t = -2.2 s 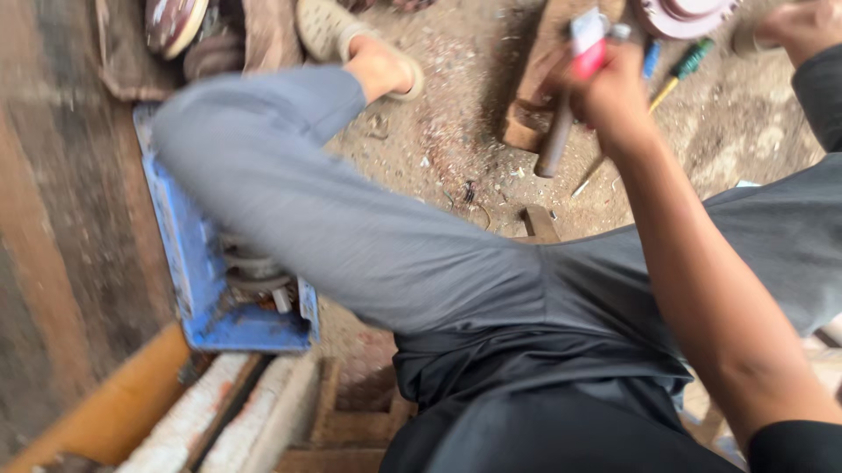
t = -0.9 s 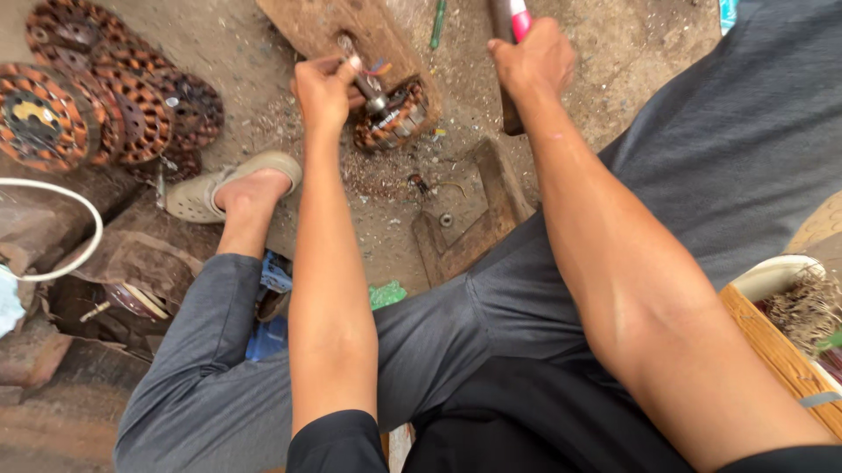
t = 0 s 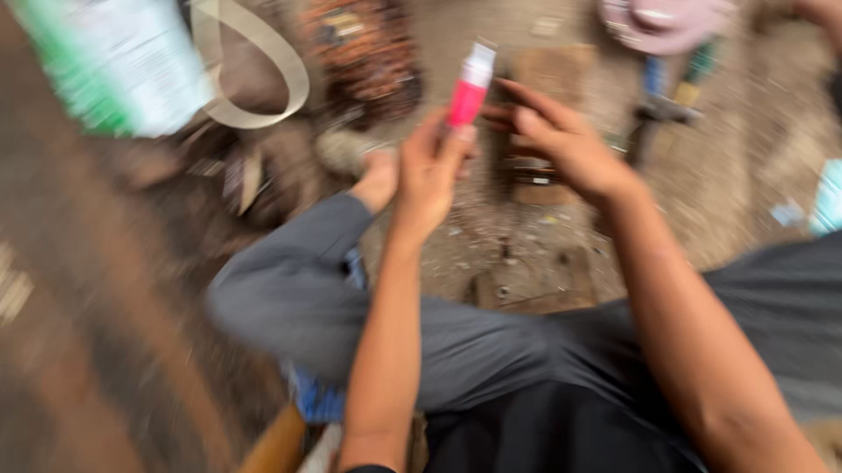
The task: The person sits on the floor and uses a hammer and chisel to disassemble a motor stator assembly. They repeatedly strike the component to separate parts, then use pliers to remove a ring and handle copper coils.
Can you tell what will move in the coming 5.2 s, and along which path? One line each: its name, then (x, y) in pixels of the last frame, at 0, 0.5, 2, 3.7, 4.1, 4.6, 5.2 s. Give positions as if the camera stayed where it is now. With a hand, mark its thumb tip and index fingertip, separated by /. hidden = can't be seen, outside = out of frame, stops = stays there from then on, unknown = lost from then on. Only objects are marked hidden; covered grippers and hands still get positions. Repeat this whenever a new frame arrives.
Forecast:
copper-wound motor stator with shaft and wires: (533, 168) (533, 168) (533, 168) (533, 168) (542, 181) stops
left hand: (461, 119)/(462, 97) outside (413, 187)/(407, 175) (522, 185)/(519, 144) (519, 190)/(520, 170) (526, 185)/(521, 158) (517, 185)/(520, 165)
right hand: (523, 109)/(505, 86) (514, 122)/(509, 118) outside (649, 118)/(637, 118) (557, 187)/(564, 159) (555, 178)/(559, 156) (551, 175)/(560, 149)

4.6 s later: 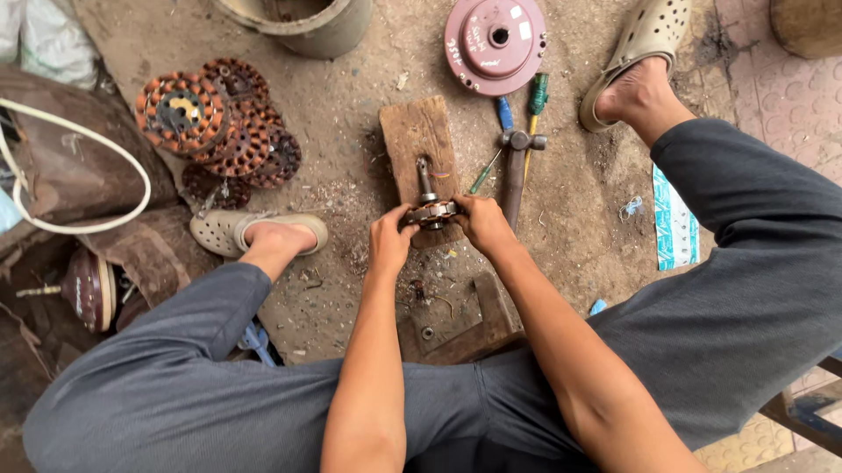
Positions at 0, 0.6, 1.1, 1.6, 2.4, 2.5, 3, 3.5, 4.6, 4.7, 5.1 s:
copper-wound motor stator with shaft and wires: (432, 212) (435, 212) (431, 215) (431, 219) (412, 202) (412, 202) (418, 215) (418, 195) stops
blue-handled chisel: (505, 117) (505, 117) (505, 117) (505, 117) (505, 117) (505, 117) (510, 129) (523, 148) (380, 175) (388, 176) (447, 173)
left hand: (419, 218)/(408, 193) (410, 219)/(409, 200) (426, 234)/(377, 193) (434, 241)/(397, 203) (389, 230)/(367, 193) (395, 226)/(378, 190) (389, 238)/(401, 211) (400, 198)/(412, 175) (400, 180)/(382, 165) (404, 188)/(391, 175) (407, 194)/(409, 161)
right hand: (442, 209)/(441, 187) (438, 207)/(439, 181) (433, 227)/(462, 172) (431, 225)/(447, 163) (500, 145)/(506, 137) (505, 128)/(515, 115) (497, 138)/(516, 128) (535, 135)/(541, 132) (444, 190)/(438, 174) (416, 197)/(411, 177) (441, 192)/(438, 183)

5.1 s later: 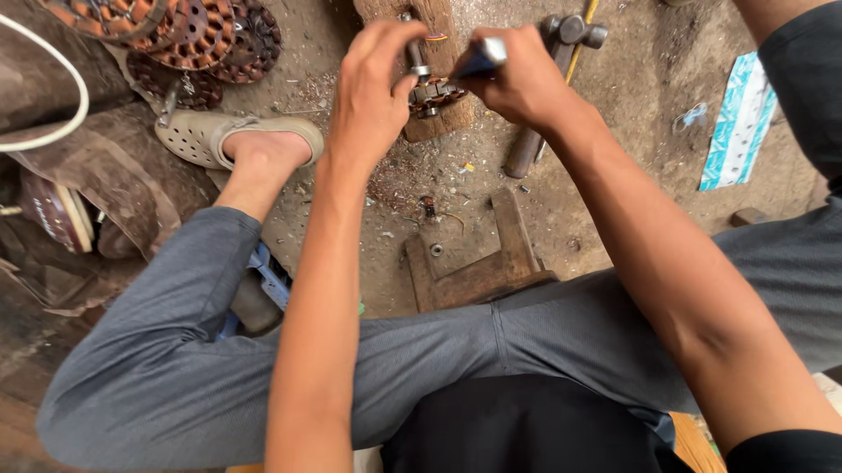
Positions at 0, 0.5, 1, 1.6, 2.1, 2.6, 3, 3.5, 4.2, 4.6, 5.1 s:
copper-wound motor stator with shaft and wires: (429, 92) (436, 86) (434, 86) (422, 89) (423, 82) (438, 98) (442, 99) (440, 87) (441, 77) (430, 69) (441, 85)
ball-peen hammer: (546, 92) (546, 92) (546, 92) (546, 92) (546, 92) (546, 92) (566, 76) (611, 97) (535, 150) (470, 164) (587, 163)
blue-handled chisel: (478, 62) (467, 138) (463, 143) (440, 83) (436, 98) (427, 114) (405, 102) (425, 83) (439, 76) (459, 68) (432, 46)
left hand: (419, 88)/(423, 40) (415, 75)/(433, 46) (417, 79)/(439, 50) (432, 103)/(447, 68) (423, 101)/(426, 90) (418, 124)/(441, 98) (420, 123)/(431, 101) (428, 96)/(451, 77) (438, 85)/(441, 81) (442, 100)/(442, 66) (441, 79)/(433, 68)
right hand: (463, 85)/(460, 72) (463, 121)/(464, 113) (466, 127)/(463, 117) (448, 83)/(427, 62) (449, 86)/(443, 82) (533, 108)/(571, 116) (524, 121)/(551, 125) (581, 163)/(579, 153) (560, 194)/(581, 154) (546, 193)/(577, 160) (612, 214)/(621, 219)

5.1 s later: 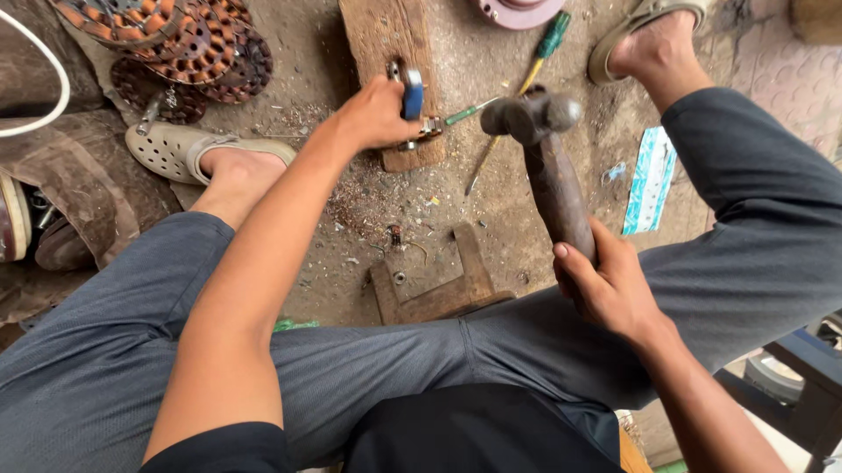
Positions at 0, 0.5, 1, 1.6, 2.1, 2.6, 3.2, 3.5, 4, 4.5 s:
ball-peen hammer: (555, 191) (546, 199) (482, 164) (495, 154) (485, 178) (585, 181) (582, 196) (585, 193) (596, 198) (584, 198)
blue-handled chisel: (412, 96) (403, 108) hidden hidden hidden (415, 118) (369, 78) (391, 104) (385, 120) (413, 136)
left hand: (414, 125)/(408, 115) (414, 129)/(422, 117) (408, 137)/(399, 143) (418, 144)/(414, 138) (410, 156)/(422, 140) (433, 133)/(417, 128) (374, 39)/(375, 66) (413, 118)/(407, 114) (407, 121)/(403, 117) (424, 138)/(429, 102)
right hand: (560, 246)/(567, 252) (544, 255)/(553, 259) (511, 229)/(529, 199) (533, 218)/(556, 193) (524, 235)/(541, 219) (578, 235)/(569, 243) (573, 251)/(559, 256) (577, 232)/(560, 243) (586, 226)/(562, 239) (569, 235)/(556, 243)

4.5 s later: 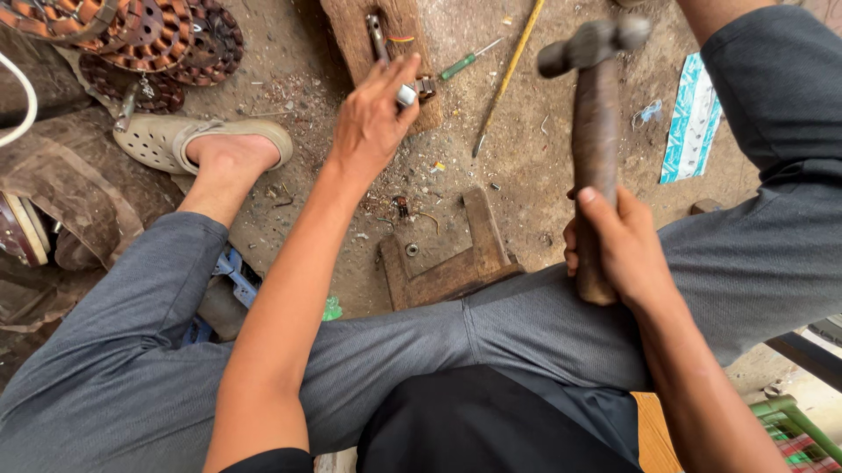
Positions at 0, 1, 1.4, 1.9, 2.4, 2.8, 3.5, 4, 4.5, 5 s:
copper-wound motor stator with shaft and wires: (407, 91) (401, 96) (394, 89) (395, 96) (395, 96) (395, 96) (402, 94) (390, 79) (385, 74) (403, 96)
ball-peen hammer: (595, 151) (497, 151) (481, 152) (629, 144) (538, 72) (516, 111) stops
blue-handled chisel: (405, 95) (409, 92) (411, 92) (364, 78) (341, 46) (476, 177) (444, 109) (425, 123) (408, 136) (392, 147)
left hand: (419, 95)/(418, 53) (425, 110)/(425, 49) (422, 95)/(416, 43) (385, 69)/(391, 85) (359, 57)/(368, 57) (460, 180)/(453, 180) (390, 125)/(398, 79) (431, 99)/(403, 67) (425, 108)/(395, 70) (408, 130)/(389, 92)
right hand: (586, 193)/(574, 202) (517, 214)/(540, 193) (507, 215)/(524, 192) (614, 191)/(604, 198) (535, 114)/(567, 99) (475, 188)/(456, 157) (446, 116)/(449, 112) (410, 104)/(394, 69) (367, 93)/(374, 73) (521, 152)/(584, 131)

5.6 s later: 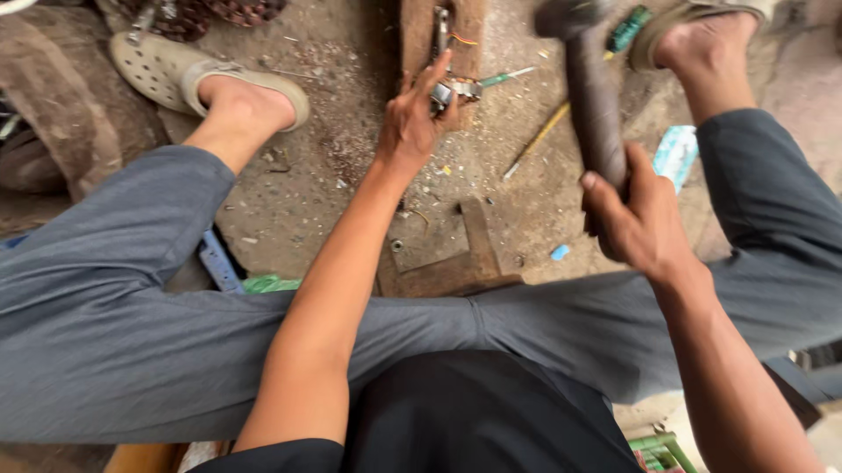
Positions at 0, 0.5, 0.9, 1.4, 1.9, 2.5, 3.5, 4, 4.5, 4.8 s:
ball-peen hammer: (592, 112) (526, 144) (573, 116) (567, 134) (570, 97) (519, 121) stops
blue-handled chisel: (441, 96) (458, 92) (463, 99) (460, 101) (458, 95) (451, 93) (455, 60) (477, 79) (476, 66) (591, 107)
left hand: (455, 96)/(443, 52) (468, 97)/(454, 44) (477, 107)/(460, 46) (469, 109)/(454, 46) (467, 92)/(458, 56) (430, 107)/(446, 68) (428, 90)/(455, 61) (432, 101)/(450, 74) (427, 103)/(446, 81) (432, 112)/(441, 76)
right hand: (584, 178)/(602, 155) (555, 218)/(575, 186) (566, 213)/(583, 193) (569, 218)/(587, 189) (569, 166)/(587, 164) (453, 116)/(462, 56) (443, 24)/(455, 12) (472, 76)/(484, 65) (482, 1)/(481, 27) (630, 86)/(629, 88)

